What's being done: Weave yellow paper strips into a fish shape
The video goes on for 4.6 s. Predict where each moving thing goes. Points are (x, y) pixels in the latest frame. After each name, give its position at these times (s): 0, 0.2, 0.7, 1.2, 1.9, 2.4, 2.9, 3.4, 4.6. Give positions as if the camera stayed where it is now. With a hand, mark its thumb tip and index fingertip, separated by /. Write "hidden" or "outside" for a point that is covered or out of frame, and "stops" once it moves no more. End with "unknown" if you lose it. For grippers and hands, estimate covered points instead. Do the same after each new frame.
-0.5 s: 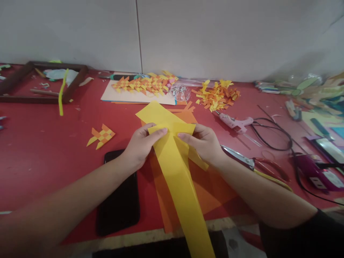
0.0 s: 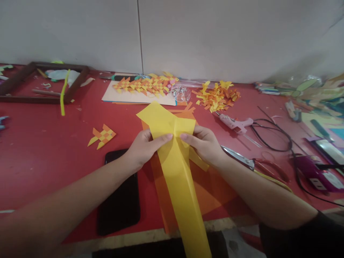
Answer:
long yellow paper strip: (175, 182) (174, 179) (176, 178) (170, 174) (173, 170) (169, 162) (169, 158) (165, 151) (163, 137)
long yellow paper strip: (191, 181) (190, 177) (192, 176) (185, 170) (185, 153) (188, 159) (188, 155) (184, 151) (185, 136)

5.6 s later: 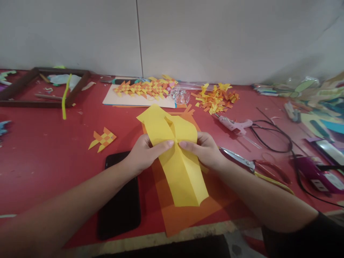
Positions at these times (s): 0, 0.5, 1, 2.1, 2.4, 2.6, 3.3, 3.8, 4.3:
long yellow paper strip: (161, 134) (160, 132) (159, 130) (157, 127) (156, 128) (156, 128) stops
left hand: (174, 142)/(174, 139) (178, 147)/(179, 144) (173, 143)/(174, 139) (178, 149)/(180, 145) (178, 150)/(178, 143) (178, 148)/(176, 143) (177, 149)/(179, 143) (173, 142)/(173, 139) (167, 136)/(166, 139)
right hand: (180, 142)/(176, 140) (183, 140)/(180, 139) (182, 142)/(178, 139) (183, 141)/(180, 140) (182, 146)/(179, 145) (182, 145)/(179, 145) (183, 144)/(185, 153) (187, 139)/(189, 149) (187, 142)/(193, 154)

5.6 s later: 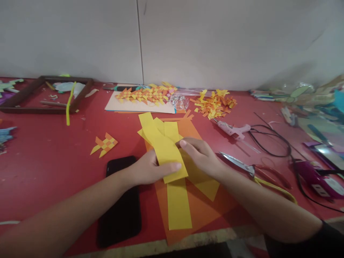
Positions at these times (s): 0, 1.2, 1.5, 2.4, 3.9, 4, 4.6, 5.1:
long yellow paper strip: (162, 145) (191, 151) (194, 152) (213, 150) (232, 132) stops
left hand: (181, 167)/(181, 162) (172, 142)/(171, 142) (171, 142)/(171, 138) (173, 145)/(169, 137) (175, 146)/(170, 142) (176, 146)/(170, 144) (177, 148)/(171, 148) (179, 152)/(171, 150)
right hand: (179, 143)/(179, 153) (177, 151)/(182, 136) (175, 155)/(177, 140) (182, 148)/(180, 151) (178, 142)/(181, 148) (178, 142)/(180, 147) (178, 142)/(180, 148) (177, 142)/(179, 151)

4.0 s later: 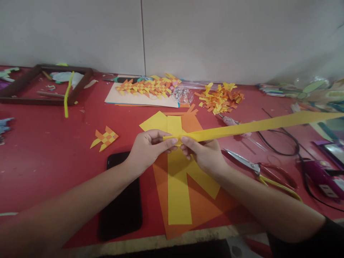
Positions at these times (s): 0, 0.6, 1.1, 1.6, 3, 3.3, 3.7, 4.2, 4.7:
long yellow paper strip: (242, 128) (244, 125) (245, 127) (242, 126) (242, 118) (244, 122) (241, 120) (230, 112) (211, 110)
left hand: (180, 142)/(173, 139) (181, 144)/(174, 143) (183, 148)/(174, 146) (180, 142)/(167, 137) (179, 145)/(168, 133) (179, 149)/(169, 135) (169, 135)/(160, 128) (179, 145)/(170, 137) (179, 145)/(167, 138)
right hand: (182, 137)/(184, 143) (182, 137)/(184, 144) (181, 138)/(183, 147) (184, 132)/(187, 141) (184, 133)/(190, 144) (179, 140)/(185, 150) (189, 127)/(193, 139) (187, 138)/(190, 144) (185, 141)/(184, 144)

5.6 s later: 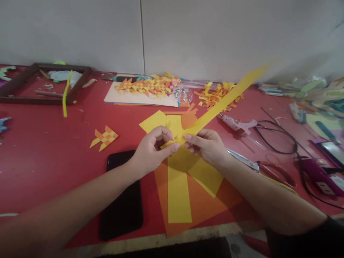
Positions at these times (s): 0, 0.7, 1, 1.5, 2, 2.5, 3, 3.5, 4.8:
long yellow paper strip: (218, 108) (211, 109) (203, 111) (193, 121) (190, 131) (190, 131) (183, 141) (180, 151) (174, 179)
left hand: (181, 145)/(170, 142) (179, 147)/(183, 143) (182, 153)/(182, 151) (182, 156)/(183, 154) (183, 162)/(188, 151) (184, 161)/(189, 145) (184, 156)/(178, 140) (184, 155)/(169, 159) (183, 153)/(170, 155)
right hand: (185, 135)/(188, 141) (188, 132)/(193, 138) (188, 134)/(192, 139) (186, 138)/(190, 145) (187, 135)/(194, 142) (187, 133)/(196, 140) (185, 139)/(191, 144) (183, 147)/(189, 149) (184, 140)/(190, 142)

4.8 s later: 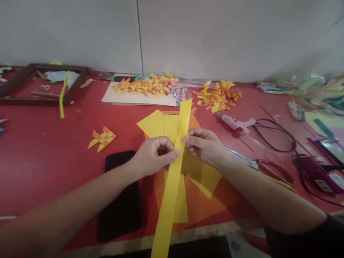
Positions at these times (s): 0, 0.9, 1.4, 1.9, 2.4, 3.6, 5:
long yellow paper strip: (173, 179) (170, 187) (164, 190) (161, 192) (164, 195) (207, 178) (214, 205)
left hand: (181, 153)/(169, 155) (177, 148)/(167, 153) (177, 148)/(167, 155) (178, 148)/(165, 154) (177, 146)/(168, 152) (183, 146)/(179, 153) (180, 155)/(175, 159)
right hand: (182, 139)/(188, 141) (180, 143)/(187, 145) (179, 144)/(185, 146) (181, 140)/(189, 143) (180, 144)/(187, 144) (197, 118)/(200, 123) (179, 151)/(182, 152)

